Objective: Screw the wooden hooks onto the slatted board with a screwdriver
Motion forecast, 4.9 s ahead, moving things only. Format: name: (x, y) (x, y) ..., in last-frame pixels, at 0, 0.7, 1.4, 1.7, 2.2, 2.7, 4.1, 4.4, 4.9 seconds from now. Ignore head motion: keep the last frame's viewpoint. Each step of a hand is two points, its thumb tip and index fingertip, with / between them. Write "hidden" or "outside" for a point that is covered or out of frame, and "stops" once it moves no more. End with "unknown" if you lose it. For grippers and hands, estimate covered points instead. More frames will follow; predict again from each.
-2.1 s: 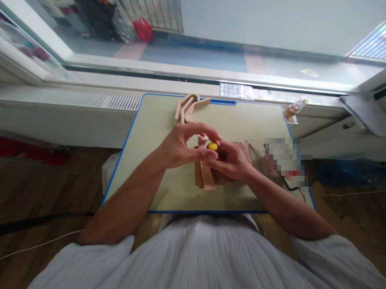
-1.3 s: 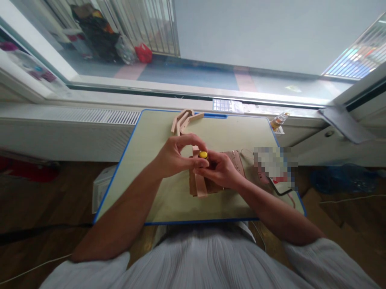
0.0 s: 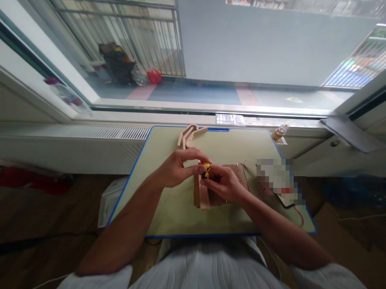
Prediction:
yellow and black screwdriver: (206, 170) (207, 171) (215, 168) (224, 164) (253, 152) (237, 179) (226, 179) (230, 183) (223, 186)
curved wooden hook: (194, 134) (194, 134) (195, 133) (195, 135) (197, 137) (219, 170) (213, 174) (214, 177) (212, 179)
left hand: (207, 170)/(211, 164) (211, 175)/(213, 168) (198, 149)/(196, 145) (198, 147)/(195, 148) (194, 134)/(195, 137) (221, 160)/(219, 165) (200, 164)/(204, 161) stops
right hand: (200, 183)/(207, 182) (200, 184)/(207, 184) (205, 176)/(204, 170) (212, 168)/(211, 163) (240, 148)/(242, 143) (229, 196)/(225, 183) (223, 193)/(216, 183) (225, 198)/(219, 186) (222, 198)/(212, 192)

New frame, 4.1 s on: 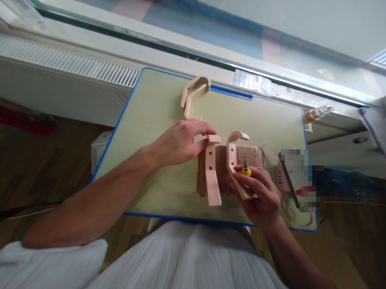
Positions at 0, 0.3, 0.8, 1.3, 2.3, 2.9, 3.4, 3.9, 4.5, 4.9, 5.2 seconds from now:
yellow and black screwdriver: (246, 170) (250, 177) (238, 176) (236, 176) (239, 178) (237, 180) (237, 179) (240, 178) (239, 178) (245, 182) (265, 193)
curved wooden hook: (233, 164) (233, 167) (229, 168) (225, 167) (229, 169) stops
left hand: (212, 141)/(217, 138) (213, 141)/(215, 139) (212, 142)/(215, 139) (210, 141)/(213, 138) (210, 140)/(214, 140) (209, 144)/(212, 142) (192, 145)/(194, 135) (160, 144)/(161, 140) (158, 148)/(158, 142) (165, 148)/(168, 140) (165, 142)/(171, 143)
right hand: (235, 185)/(234, 175) (237, 190)/(237, 181) (232, 189)/(224, 183) (229, 188)/(222, 183) (233, 189)/(226, 184) (231, 191)/(223, 187) (231, 193)/(224, 188) (233, 192)/(227, 184) (235, 193)/(227, 186) (237, 196)/(232, 187) (256, 203)/(252, 193)

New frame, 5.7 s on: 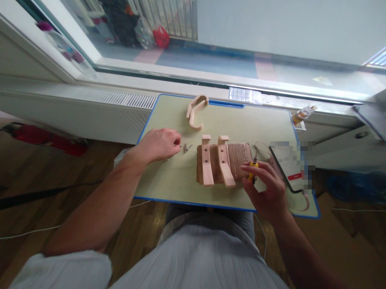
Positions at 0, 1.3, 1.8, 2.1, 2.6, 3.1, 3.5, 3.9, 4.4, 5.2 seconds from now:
yellow and black screwdriver: (253, 170) (258, 168) (282, 143) (256, 137) (250, 140) (249, 141) (249, 138) (244, 137) (241, 135) (234, 137)
small metal screw: hidden (189, 148) (220, 153) (227, 150) (225, 150) (223, 150) (224, 148) (224, 148) (224, 149) hidden
left hand: (176, 146)/(176, 148) (190, 148)/(187, 146) (220, 158)/(223, 152) (229, 153)/(228, 150) (225, 150)/(228, 148) (222, 151)/(223, 148) (222, 150)/(223, 148) (222, 150)/(222, 149) (222, 150)/(222, 149) (221, 151)/(221, 152)
right hand: (247, 178)/(242, 169) (244, 180)/(253, 157) (264, 144)/(258, 141) (243, 140)/(242, 141) (237, 146)/(237, 145) (237, 146)/(236, 146) (234, 144)/(234, 143) (230, 143)/(231, 143) (228, 142)/(229, 142) (225, 146)/(226, 145)

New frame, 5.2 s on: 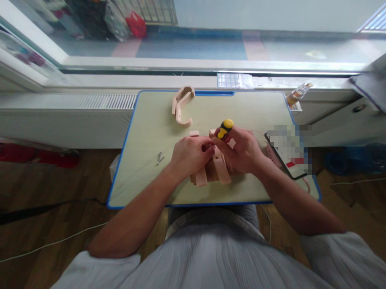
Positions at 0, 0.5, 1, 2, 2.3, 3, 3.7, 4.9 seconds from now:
left hand: (213, 147)/(213, 148) (213, 147)/(213, 147) (213, 145)/(212, 148) (232, 132)/(227, 128) (230, 132)/(227, 127) (228, 129)/(226, 125) (213, 145)/(213, 134) (211, 137)/(214, 128)
right hand: (215, 142)/(216, 141) (211, 139)/(222, 142) (211, 141)/(221, 143) (211, 141)/(219, 143) (210, 140)/(219, 142) (212, 143)/(220, 137) (215, 138)/(217, 136) (219, 132)/(216, 129)

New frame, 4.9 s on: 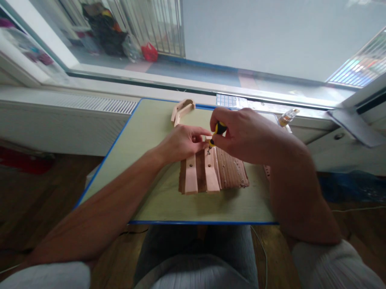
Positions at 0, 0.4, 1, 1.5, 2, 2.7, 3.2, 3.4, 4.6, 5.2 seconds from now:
left hand: (209, 144)/(212, 136) (211, 157)/(209, 150) (211, 156)/(208, 153) (210, 153)/(208, 152) (208, 153)/(208, 152) (208, 153)/(209, 151) (207, 153)/(209, 152) (207, 153)/(207, 154) (207, 153)/(208, 151) (200, 141)/(199, 128)
right hand: (219, 136)/(215, 134) (222, 136)/(217, 134) (220, 138)/(216, 134) (221, 137)/(218, 136) (217, 140)/(212, 136) (218, 142)/(216, 137) (213, 138)/(215, 134) (213, 143)/(210, 138) (214, 142)/(212, 135) (214, 138)/(207, 133)

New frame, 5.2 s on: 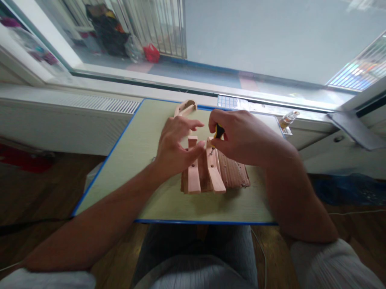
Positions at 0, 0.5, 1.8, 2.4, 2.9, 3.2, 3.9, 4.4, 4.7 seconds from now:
left hand: (203, 142)/(202, 130) (211, 147)/(211, 139) (219, 155)/(220, 140) (218, 152)/(219, 141) (218, 152)/(219, 141) (218, 152)/(218, 144) stops
right hand: (218, 140)/(210, 134) (215, 143)/(208, 134) (224, 130)/(226, 132) (215, 137)/(210, 124) (217, 129)/(221, 129) (213, 127)/(222, 128) (220, 131)/(210, 130) (211, 132)/(217, 132) (210, 135)/(214, 128)

